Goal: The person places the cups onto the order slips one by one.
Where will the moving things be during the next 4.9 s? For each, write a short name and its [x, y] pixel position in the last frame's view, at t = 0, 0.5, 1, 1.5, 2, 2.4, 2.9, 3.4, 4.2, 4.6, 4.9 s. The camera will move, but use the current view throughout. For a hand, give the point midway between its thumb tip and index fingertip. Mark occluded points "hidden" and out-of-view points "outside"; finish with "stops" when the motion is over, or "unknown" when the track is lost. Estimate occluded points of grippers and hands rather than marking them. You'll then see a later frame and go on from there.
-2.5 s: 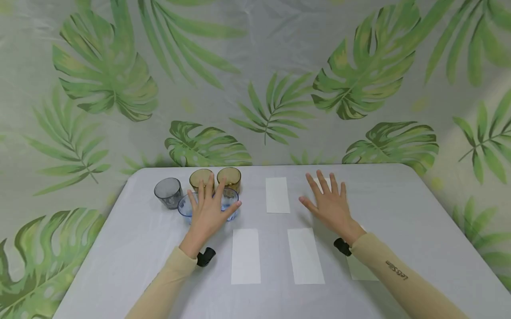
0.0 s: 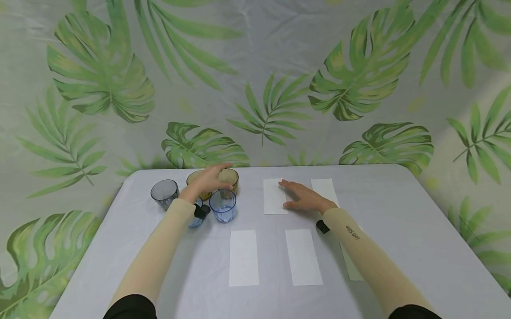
amber glass cup: [228, 181] [229, 181] [232, 179] [244, 177] [257, 179] [264, 182] [272, 185] [275, 188] stops
left hand: [237, 175] [238, 175] [242, 172] [253, 170] [266, 171] [273, 175] [281, 178] [283, 181] [285, 183] [285, 182] [281, 179]

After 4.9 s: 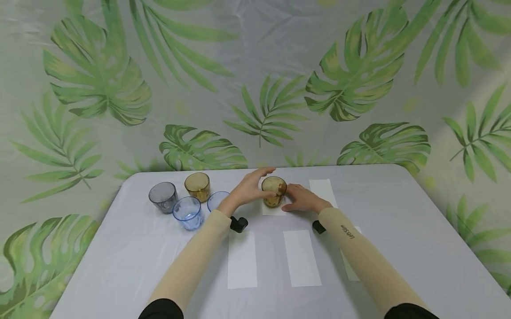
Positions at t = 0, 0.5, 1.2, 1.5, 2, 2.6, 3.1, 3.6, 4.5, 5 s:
blue glass cup: [218, 202] [218, 202] [218, 202] [218, 202] [218, 202] [222, 208] [224, 209] [231, 207] [258, 210] [277, 210]
left hand: [279, 180] [264, 178] [242, 186] unknown
right hand: [284, 197] [286, 195] [299, 193] [307, 194] [320, 193] [333, 195] stops

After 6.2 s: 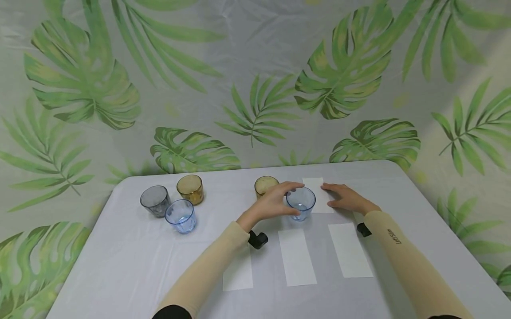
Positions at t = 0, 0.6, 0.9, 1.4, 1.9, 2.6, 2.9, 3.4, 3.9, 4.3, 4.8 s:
blue glass cup: [300, 204] [310, 196] [316, 193] [321, 191] stops
left hand: [305, 198] [315, 190] [321, 188] [326, 185] [327, 183] [328, 183] [328, 182] [328, 182] [324, 182] [320, 184] [309, 190]

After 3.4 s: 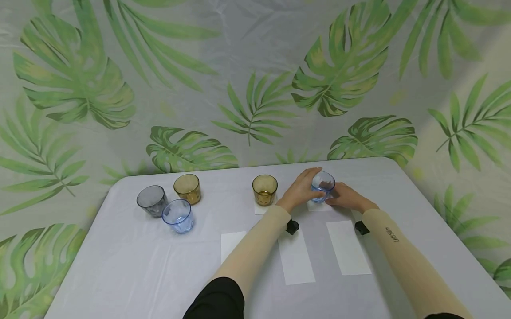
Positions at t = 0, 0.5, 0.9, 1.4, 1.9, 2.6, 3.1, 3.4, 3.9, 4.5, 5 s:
left hand: [326, 180] [322, 180] [318, 183] [306, 188] [285, 197] [250, 206] [222, 208] [198, 208] [175, 212] stops
right hand: [325, 192] [325, 193] [325, 193] [329, 192] [336, 194] [340, 207] [346, 218] [351, 225] [358, 234] [357, 242] [356, 245]

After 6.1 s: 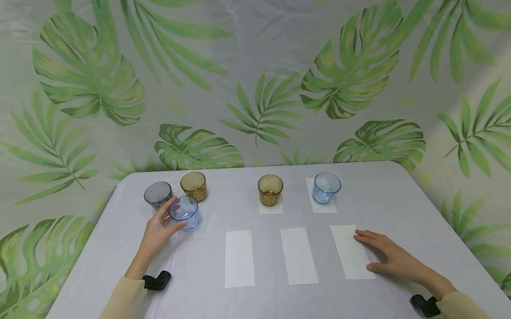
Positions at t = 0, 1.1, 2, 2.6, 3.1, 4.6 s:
blue glass cup: [185, 213] [216, 213] [258, 219] [294, 228] [314, 234] [356, 246]
left hand: [187, 208] [218, 209] [258, 215] [294, 224] [314, 230] [356, 240]

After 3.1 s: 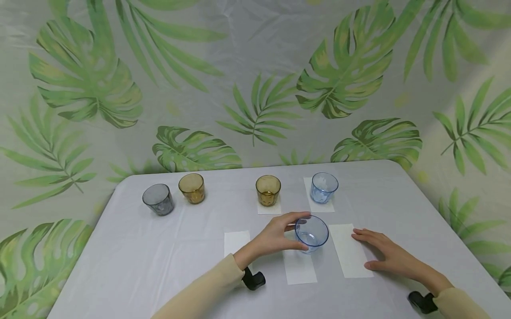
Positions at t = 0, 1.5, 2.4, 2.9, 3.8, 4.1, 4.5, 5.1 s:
blue glass cup: [311, 233] [353, 245] [358, 244] stops
left hand: [311, 229] [353, 239] [360, 238] [360, 238] [326, 229] [301, 218] [273, 211] [241, 202]
right hand: [358, 248] [361, 247] [364, 247] [360, 247] [367, 239] [367, 238] [358, 237] [338, 236]

